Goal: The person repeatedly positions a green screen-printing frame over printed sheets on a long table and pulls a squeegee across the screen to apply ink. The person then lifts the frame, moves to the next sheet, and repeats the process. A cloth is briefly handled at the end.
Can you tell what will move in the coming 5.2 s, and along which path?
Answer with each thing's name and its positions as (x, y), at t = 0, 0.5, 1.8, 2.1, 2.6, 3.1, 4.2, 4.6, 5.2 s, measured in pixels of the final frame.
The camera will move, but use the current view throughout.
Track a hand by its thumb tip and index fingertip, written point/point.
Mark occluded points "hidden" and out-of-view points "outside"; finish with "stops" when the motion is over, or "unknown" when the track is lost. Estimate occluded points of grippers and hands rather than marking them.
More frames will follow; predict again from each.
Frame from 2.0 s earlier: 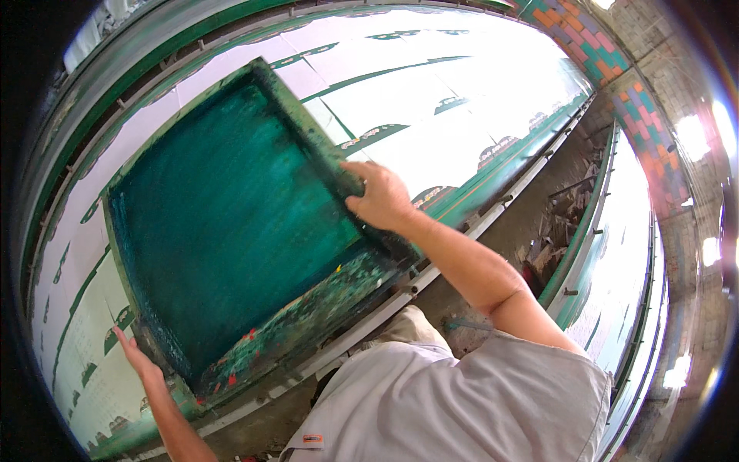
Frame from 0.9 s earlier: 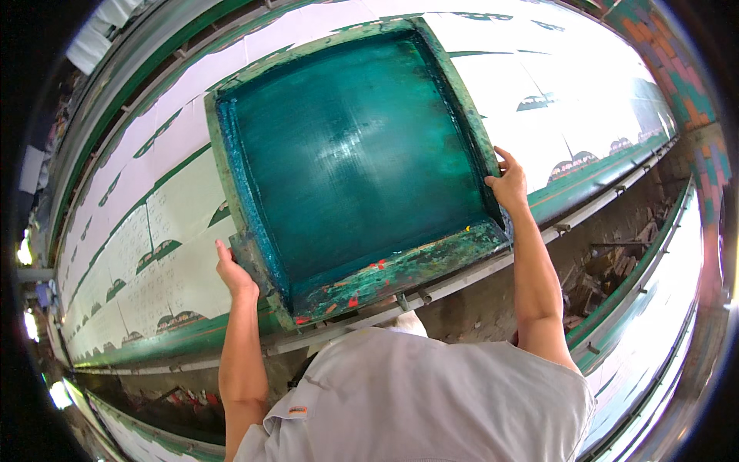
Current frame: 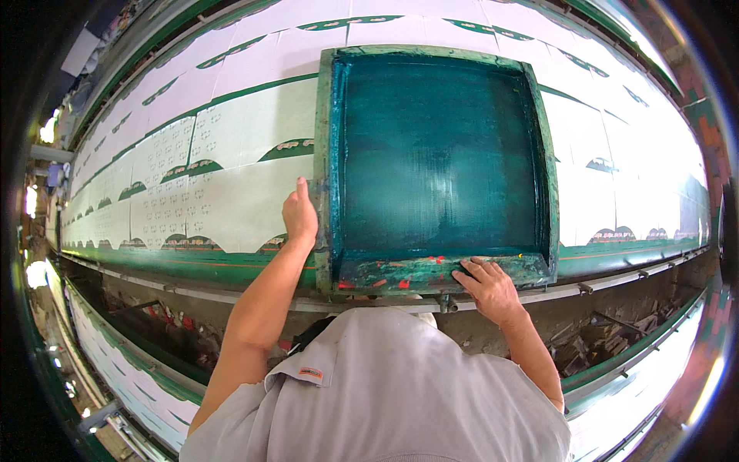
green screen-printing frame: (439, 164) (424, 172) (423, 159) (420, 155) (418, 167) (420, 175) (441, 165) (432, 164) (460, 155)
paint-stained squeegee: (439, 273) (435, 267) (423, 67) (420, 63) (424, 82) (431, 205) (434, 268) (435, 273) (460, 271)
left hand: (297, 178)/(307, 202) (312, 174)/(311, 178) (294, 195)/(293, 194) (293, 200)/(293, 198) (292, 187)/(297, 200) (295, 174)/(300, 183) (269, 181)/(266, 186) (272, 179)/(273, 197) (259, 165)/(280, 178)
right hand: (467, 287)/(454, 269) (455, 273)/(439, 257) (430, 74)/(412, 60) (430, 69)/(414, 56) (428, 86)/(414, 76) (438, 211)/(425, 199) (537, 236)/(547, 214) (530, 222)/(546, 195) (554, 208)/(560, 186)

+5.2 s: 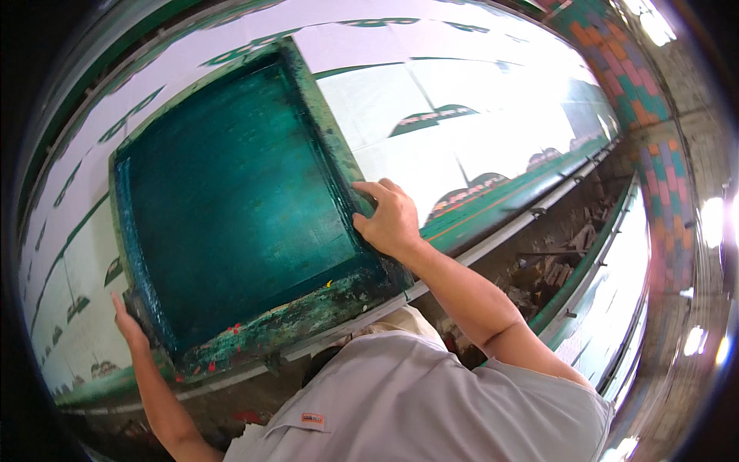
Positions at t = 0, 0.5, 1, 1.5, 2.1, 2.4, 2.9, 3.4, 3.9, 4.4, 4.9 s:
green screen-printing frame: (240, 208) (267, 186) (244, 178) (249, 167) (260, 160) (239, 194) (224, 206) (220, 212) (235, 201) (226, 187) (231, 199)
paint-stained squeegee: (289, 321) (318, 297) (309, 301) (313, 298) (316, 290) (309, 314) (290, 307) (286, 314) (221, 143) (195, 77) (206, 88)
left hand: (112, 290)/(134, 290) (108, 281)/(137, 272) (122, 275)/(147, 269) (127, 276)/(146, 264) (128, 271)/(148, 261) (142, 266)/(164, 259) (152, 265)/(162, 266) (150, 270)/(160, 268) (150, 284)/(161, 286) (150, 293)/(157, 293) (143, 289)/(157, 293)
right hand: (359, 215)/(358, 185) (415, 172)/(413, 142) (426, 173)/(430, 136) (424, 171)/(429, 136) (364, 257)/(353, 230) (327, 329)/(305, 312) (305, 314)/(279, 302) (309, 317)/(270, 306) (229, 146)/(204, 144) (208, 78)/(188, 76) (210, 88)/(195, 84)

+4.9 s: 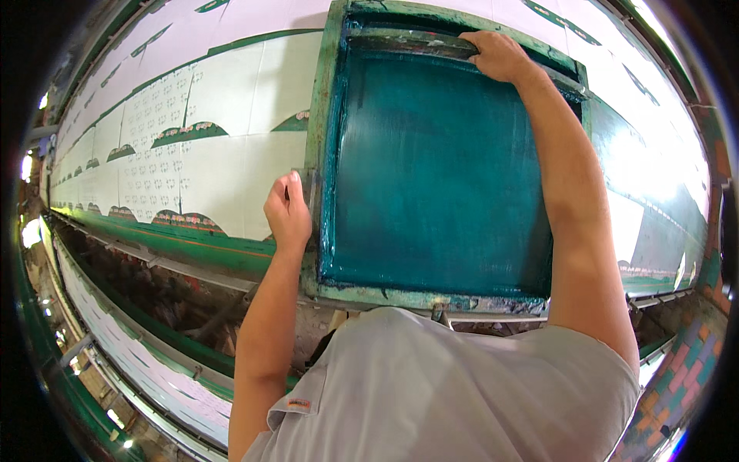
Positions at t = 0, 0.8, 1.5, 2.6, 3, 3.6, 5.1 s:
green screen-printing frame: (448, 162) (442, 214) (466, 193) (320, 227) (189, 245) (218, 222) (445, 376)
paint-stained squeegee: (468, 51) (440, 272) (428, 272) (343, 280) (263, 296) (268, 278) hidden
left hand: (292, 173)/(298, 183) (294, 153)/(298, 155) (292, 151)/(288, 164) (164, 135)/(179, 136) (110, 199)/(127, 191) (122, 205)/(137, 203) (440, 220)/(471, 185)
right hand: (473, 55)/(458, 37) (434, 280)/(427, 261) (557, 258)/(573, 244) (544, 260)/(567, 235) (402, 261)/(423, 229) (364, 247)/(379, 217) (526, 355)/(538, 351)

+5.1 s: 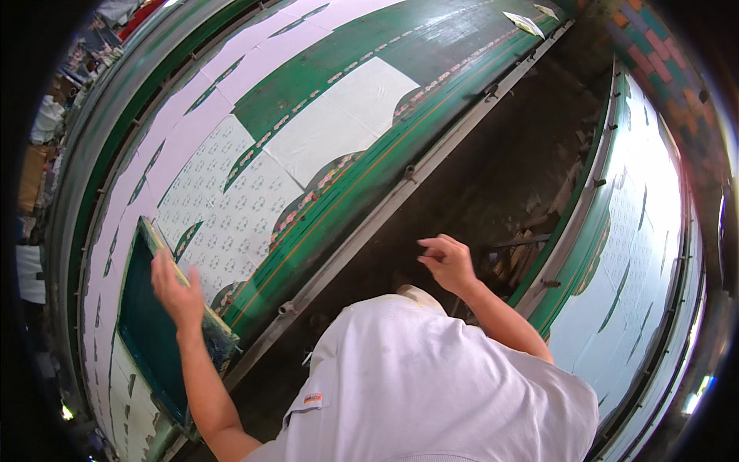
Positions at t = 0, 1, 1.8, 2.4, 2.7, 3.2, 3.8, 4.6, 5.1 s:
green screen-printing frame: (167, 323) (235, 145) stops
pale yellow cloth: (524, 23) (524, 23) (524, 23) (522, 25) (524, 21) (481, 24) (460, 70) (458, 73) (461, 68)
left hand: (189, 268)/(165, 248) (365, 117)/(349, 98) (361, 127)/(340, 114) (444, 116)/(424, 111) (465, 138)/(446, 137) (449, 117)/(433, 112) (463, 95)/(454, 88) (462, 102)/(448, 93) (458, 96)/(446, 87)
right hand: (420, 259)/(419, 244) (589, 235)/(591, 215) (533, 62)/(532, 58) (515, 39)/(515, 30) (512, 21)/(513, 22) (489, 51)/(486, 45) (451, 62)/(450, 62) (431, 60)/(430, 63) (440, 52)/(438, 52)

